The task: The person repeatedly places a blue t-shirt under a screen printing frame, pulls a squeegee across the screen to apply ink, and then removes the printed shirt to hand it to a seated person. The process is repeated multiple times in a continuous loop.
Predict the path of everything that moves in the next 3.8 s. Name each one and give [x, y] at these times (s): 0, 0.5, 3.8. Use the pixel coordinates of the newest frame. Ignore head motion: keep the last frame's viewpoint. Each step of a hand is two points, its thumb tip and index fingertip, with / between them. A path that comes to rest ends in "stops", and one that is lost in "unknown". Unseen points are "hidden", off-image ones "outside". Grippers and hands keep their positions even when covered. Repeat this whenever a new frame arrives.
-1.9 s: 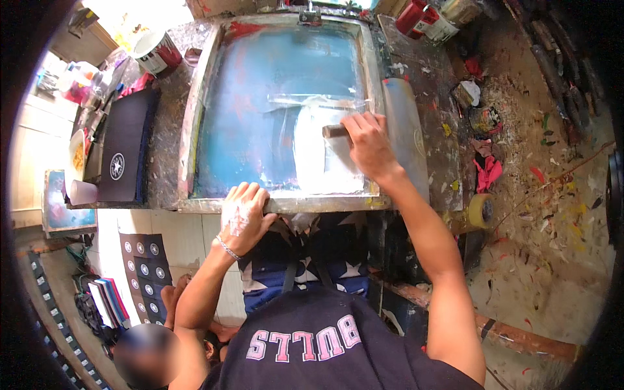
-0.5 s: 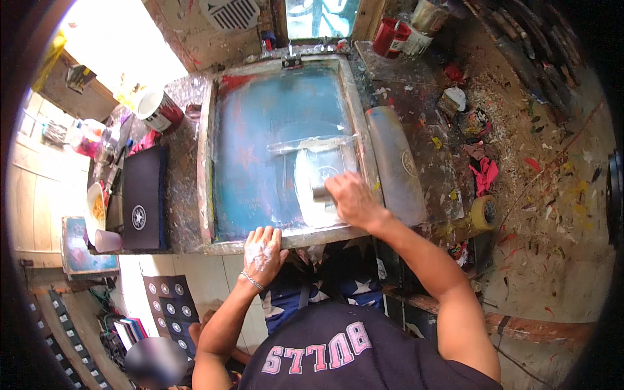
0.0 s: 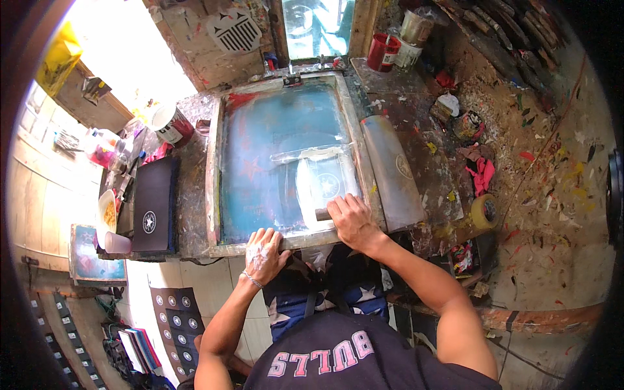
wooden screen printing frame: [289, 162] [288, 158] [306, 8]
left hand: [286, 254]/[279, 241] [280, 245]/[269, 231] [218, 340]/[220, 337]
right hand: [337, 215]/[333, 208] [321, 227]/[336, 205] outside

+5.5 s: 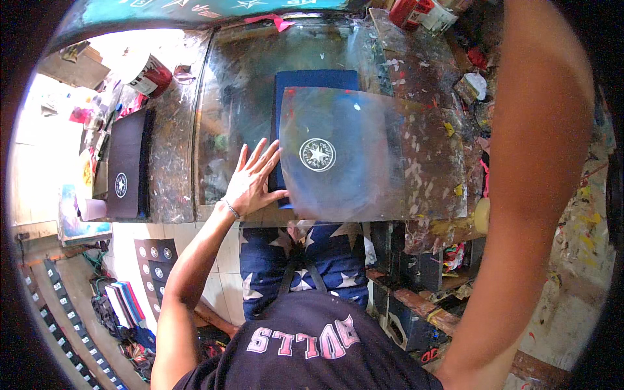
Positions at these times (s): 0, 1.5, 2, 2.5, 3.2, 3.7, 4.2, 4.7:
wooden squeegee: hidden hidden hidden hidden [325, 159] [324, 152] [323, 164] [343, 182]
wooden screen printing frame: hidden hidden hidden [275, 4] [273, 116] [271, 119] [271, 119] [276, 122]
translucent plastic sheet with logo: [343, 154] [342, 156] [342, 156] [384, 152] [390, 142] stops
left hand: [285, 192]/[277, 149] [284, 199]/[277, 147] [285, 197]/[278, 147] [374, 144]/[358, 107] [261, 222]/[256, 205] [266, 229]/[261, 211] stops

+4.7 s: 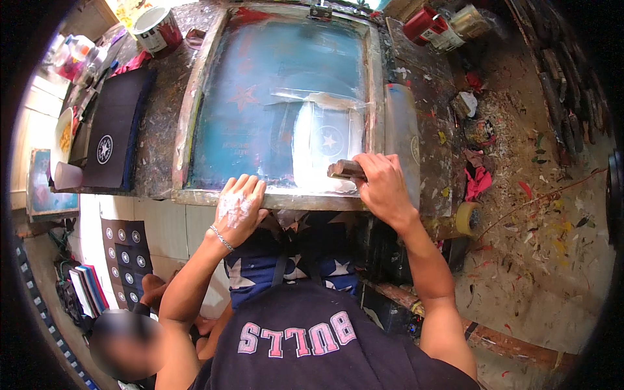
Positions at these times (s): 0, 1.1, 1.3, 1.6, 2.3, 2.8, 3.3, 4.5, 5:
wooden squeegee: [351, 171] [334, 159] [334, 111] [329, 130] [354, 172] [420, 106] [427, 88] hidden hidden
wooden screen printing frame: [285, 107] [285, 107] [285, 107] [285, 107] [297, 94] [290, 63] [277, 54] [325, 15] outside
blue fabric piece with star logo: [338, 119] [338, 119] [338, 119] [338, 119] [338, 119] [338, 119] [331, 156] [289, 183] [202, 250]
left hand: [262, 212]/[260, 192] [259, 214]/[257, 194] [259, 212]/[257, 192] [258, 212]/[256, 192] [259, 193]/[247, 175] [325, 173]/[325, 162] [292, 114]/[292, 118] [250, 231]/[252, 230] [179, 279]/[182, 275]
right hand: [362, 179]/[354, 162] [344, 156]/[335, 150] [344, 114]/[337, 109] [337, 133]/[331, 129] [327, 186]/[361, 170] [373, 101]/[427, 91] [376, 90]/[427, 70] [437, 30]/[457, 29] outside

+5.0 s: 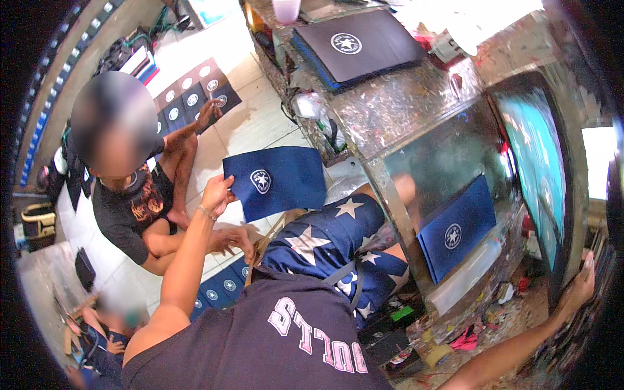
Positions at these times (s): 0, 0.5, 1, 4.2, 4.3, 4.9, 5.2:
wooden squeegee: hidden hidden hidden [442, 258] [442, 253] [452, 238] [473, 211]
wooden screen printing frame: [536, 175] [559, 184] [566, 177] [452, 189] [450, 188] stops
blue fabric piece with star logo: [276, 181] [254, 149] [244, 174] hidden hidden hidden hidden
left hand: [233, 174]/[239, 175] [236, 159]/[237, 153] [236, 207]/[238, 206] [380, 218]/[403, 207] [379, 218]/[400, 207] [376, 221]/[392, 208] [376, 223]/[390, 207]
right hand: [586, 260]/[587, 253] [596, 266]/[597, 259] [600, 264]/[599, 255] [433, 263]/[445, 256] [434, 259]/[444, 251] [454, 247]/[457, 236] [477, 218]/[478, 211]

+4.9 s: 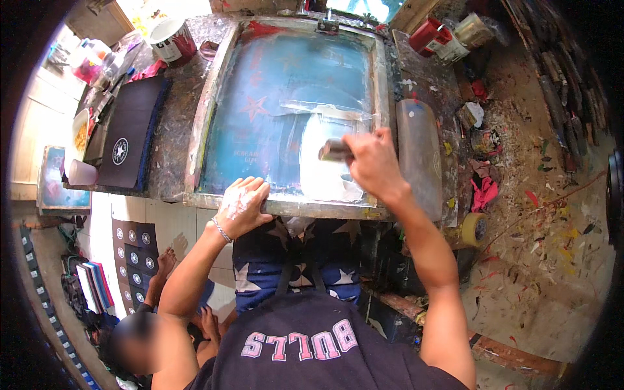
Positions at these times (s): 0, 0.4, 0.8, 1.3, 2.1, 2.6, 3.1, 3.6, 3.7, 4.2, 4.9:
wooden squeegee: [341, 151] [342, 103] [339, 102] [333, 170] [346, 177] [342, 170] [336, 121] [338, 181] [341, 179] [373, 161] [402, 127]
wooden screen printing frame: [294, 115] [294, 115] [294, 115] [294, 115] [294, 115] [294, 115] [294, 115] [294, 115] [296, 111] [295, 92] [281, 78]
left hand: [268, 217]/[262, 198] [269, 218]/[259, 199] [268, 220]/[259, 202] [268, 217]/[259, 199] [268, 214]/[258, 197] [269, 213]/[259, 196] [266, 214]/[257, 197] [265, 210]/[256, 196] [265, 209]/[255, 193] [262, 183]/[244, 154] [329, 146]/[331, 153]
right hand: [353, 154]/[345, 144] [351, 102]/[346, 97] [348, 108]/[341, 102] [340, 160]/[331, 165] [359, 181]/[352, 169] [356, 172]/[347, 160] [347, 124]/[341, 119] [339, 184]/[341, 176] [335, 186]/[344, 174] [341, 172]/[390, 156] [361, 134]/[413, 89]

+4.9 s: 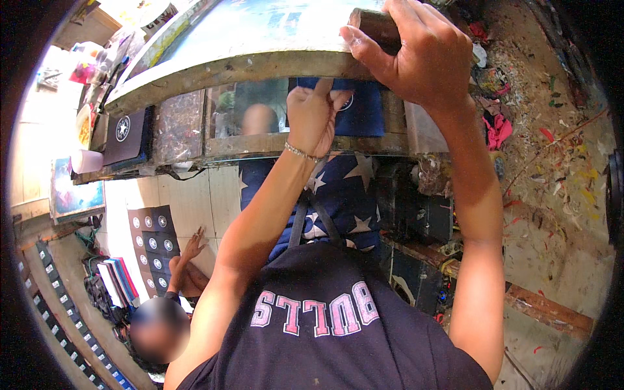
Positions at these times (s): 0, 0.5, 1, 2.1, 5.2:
wooden squeegee: [385, 27] [393, 6] hidden hidden hidden
wooden screen printing frame: [268, 24] [240, 32] outside outside hidden
blue fabric piece with star logo: [346, 107] [308, 119] [233, 182] [212, 236] [224, 280]
left hand: [326, 79]/[329, 85] [298, 169]/[298, 178] [202, 224]/[206, 218] [219, 250]/[218, 251] unknown
right hand: [343, 34]/outside [359, 8]/outside outside unknown

